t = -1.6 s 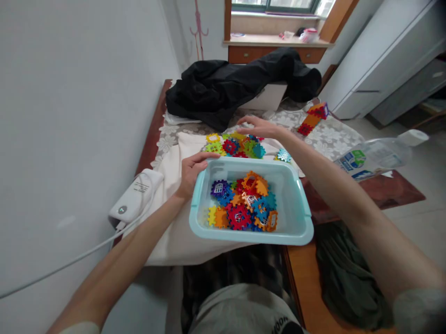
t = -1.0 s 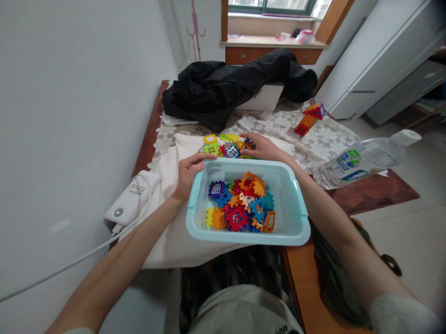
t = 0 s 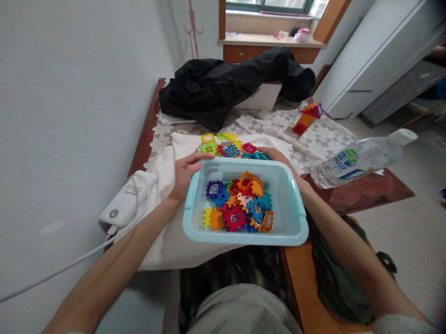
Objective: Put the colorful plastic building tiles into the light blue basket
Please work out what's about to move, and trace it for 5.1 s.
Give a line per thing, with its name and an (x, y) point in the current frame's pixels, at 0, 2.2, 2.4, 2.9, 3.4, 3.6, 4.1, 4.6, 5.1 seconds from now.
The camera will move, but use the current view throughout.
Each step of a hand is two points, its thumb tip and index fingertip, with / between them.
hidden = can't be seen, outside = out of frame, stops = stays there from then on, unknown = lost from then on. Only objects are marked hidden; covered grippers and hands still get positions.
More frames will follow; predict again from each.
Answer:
yellow and teal tiles: hidden (259, 154) (240, 156) (243, 155) (249, 143) (249, 143) (250, 143) (251, 139) (276, 138)

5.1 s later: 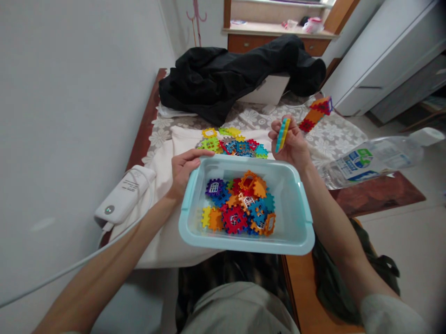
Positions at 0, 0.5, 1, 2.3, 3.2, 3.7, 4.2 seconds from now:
yellow and teal tiles: (283, 135) (264, 204) stops
blue and yellow tiles: hidden hidden (248, 153) (274, 141) (266, 190) stops
right hand: (284, 135)/(281, 123) (267, 137)/(251, 141) (240, 161)/(239, 155) (282, 132)/(278, 129) (241, 161)/(237, 148) (241, 156)/(239, 155) (244, 151)/(242, 149)

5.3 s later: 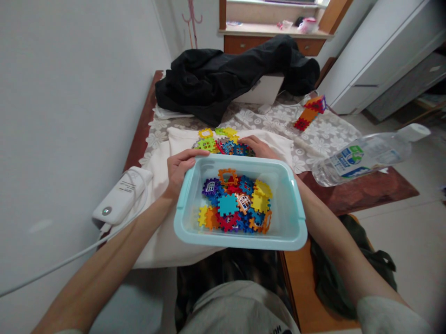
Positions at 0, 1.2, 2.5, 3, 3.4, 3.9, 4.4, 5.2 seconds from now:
orange window and blue tiles: (245, 148) (242, 141) (244, 195) stops
purple window and teal tiles: hidden hidden hidden hidden hidden (244, 151) (248, 149) (252, 145)
right hand: (241, 160)/(236, 144) (246, 141)/(247, 144) (238, 161)/(232, 151) (237, 161)/(235, 155) (240, 159)/(237, 153) (240, 159)/(236, 151) (242, 154)/(240, 149) (244, 150)/(242, 144)

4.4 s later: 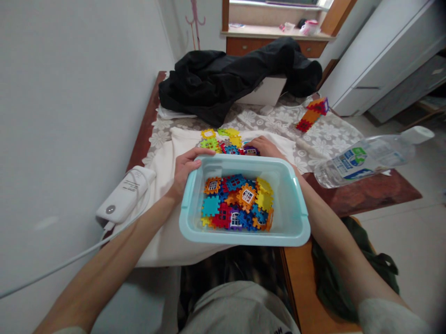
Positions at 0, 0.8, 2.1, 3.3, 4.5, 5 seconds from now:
purple window and teal tiles: (251, 150) (255, 146) (266, 146) (263, 204) stops
red and green tiles: hidden hidden (252, 150) (252, 147) (243, 189) (243, 189)
right hand: (245, 155)/(242, 150) (246, 151)/(245, 144) (268, 139)/(265, 136) (247, 150)/(245, 138) (250, 148)/(247, 144) (249, 155)/(247, 151)

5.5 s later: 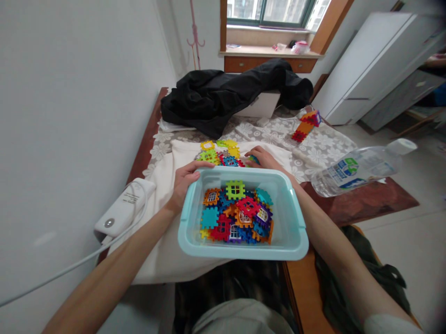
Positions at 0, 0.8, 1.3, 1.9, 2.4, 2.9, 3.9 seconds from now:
green window and teal tiles: (253, 160) (227, 227) stops
gray frame and yellow tiles: hidden hidden hidden (236, 158) (238, 159) (239, 159) (246, 159)
right hand: (246, 160)/(245, 158) (298, 138)/(250, 143) unknown

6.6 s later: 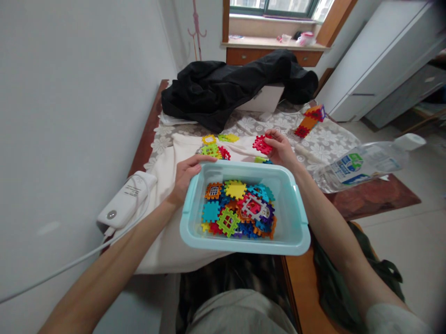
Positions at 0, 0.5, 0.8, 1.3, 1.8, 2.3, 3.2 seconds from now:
red tiles: (263, 144) (259, 192) stops
right hand: (263, 140)/(267, 135) (267, 141)/(253, 156) unknown

